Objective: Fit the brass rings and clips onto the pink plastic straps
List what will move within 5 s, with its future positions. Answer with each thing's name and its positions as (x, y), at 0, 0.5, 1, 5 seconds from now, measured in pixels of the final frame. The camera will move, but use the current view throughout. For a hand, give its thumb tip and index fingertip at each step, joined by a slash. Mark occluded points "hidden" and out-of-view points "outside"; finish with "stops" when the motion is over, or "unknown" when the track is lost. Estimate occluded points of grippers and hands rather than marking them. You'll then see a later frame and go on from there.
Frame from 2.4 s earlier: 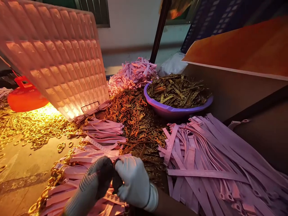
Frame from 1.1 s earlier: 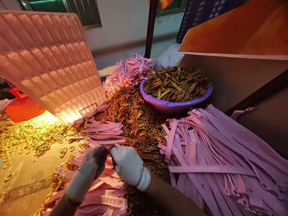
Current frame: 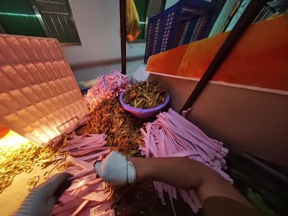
brass clip: hidden hidden (142, 96) (91, 171)
right hand: (101, 172)/(101, 171) (143, 93)/(142, 93) (139, 91)/(141, 93) (95, 174)/(94, 171)

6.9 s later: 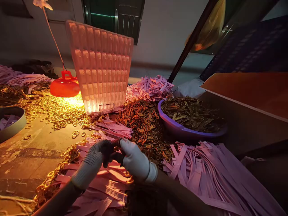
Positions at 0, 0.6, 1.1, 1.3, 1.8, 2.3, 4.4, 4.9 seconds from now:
brass clip: (117, 144) (123, 145) (122, 158) (126, 155) (146, 141) (125, 143) hidden hidden
brass clip: hidden hidden hidden hidden hidden hidden (175, 116) (130, 137)
left hand: (114, 145)/(114, 147) (120, 148)/(119, 152) (123, 156)/(117, 164) (125, 150)/(120, 159) (126, 137)/(128, 137) (124, 140)/(118, 144) (113, 135)/(120, 135) unknown
right hand: (113, 153)/(111, 148) (120, 147)/(120, 149) (123, 168)/(125, 165) (126, 164)/(127, 164) (150, 151)/(146, 140) (129, 150)/(126, 147) (179, 117)/(177, 120) (132, 143)/(129, 138)

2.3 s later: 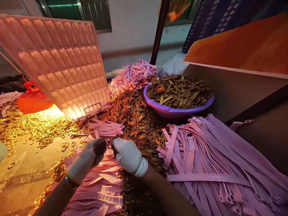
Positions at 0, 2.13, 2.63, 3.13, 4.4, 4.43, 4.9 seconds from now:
brass clip: hidden (161, 100) (114, 137) (109, 160) (123, 131) (123, 131) (109, 144)
left hand: (107, 142)/(103, 147) (96, 139)/(106, 136) unknown
right hand: (117, 150)/(113, 147) (165, 100)/(164, 103) (117, 142)/(113, 138) (110, 168)/(115, 164) (124, 135)/(119, 131) (124, 136)/(119, 132) (113, 149)/(110, 146)

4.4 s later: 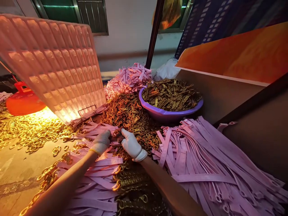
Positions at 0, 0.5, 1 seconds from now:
brass clip: (118, 133) (103, 147) (103, 151)
left hand: (110, 137)/(112, 136) (100, 145)/(96, 153) (98, 155)/(98, 166)
right hand: (119, 138)/(114, 134) (108, 151)/(105, 149) (107, 157)/(105, 153)

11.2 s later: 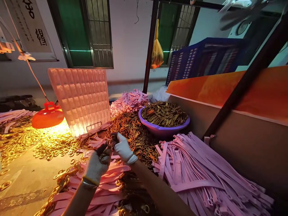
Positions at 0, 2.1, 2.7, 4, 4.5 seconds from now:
brass clip: (113, 141) (121, 144) (111, 151) (130, 146) hidden
right hand: (110, 143)/(110, 139) (124, 147)/(122, 146) (115, 155)/(113, 153) (133, 144)/(133, 142) unknown

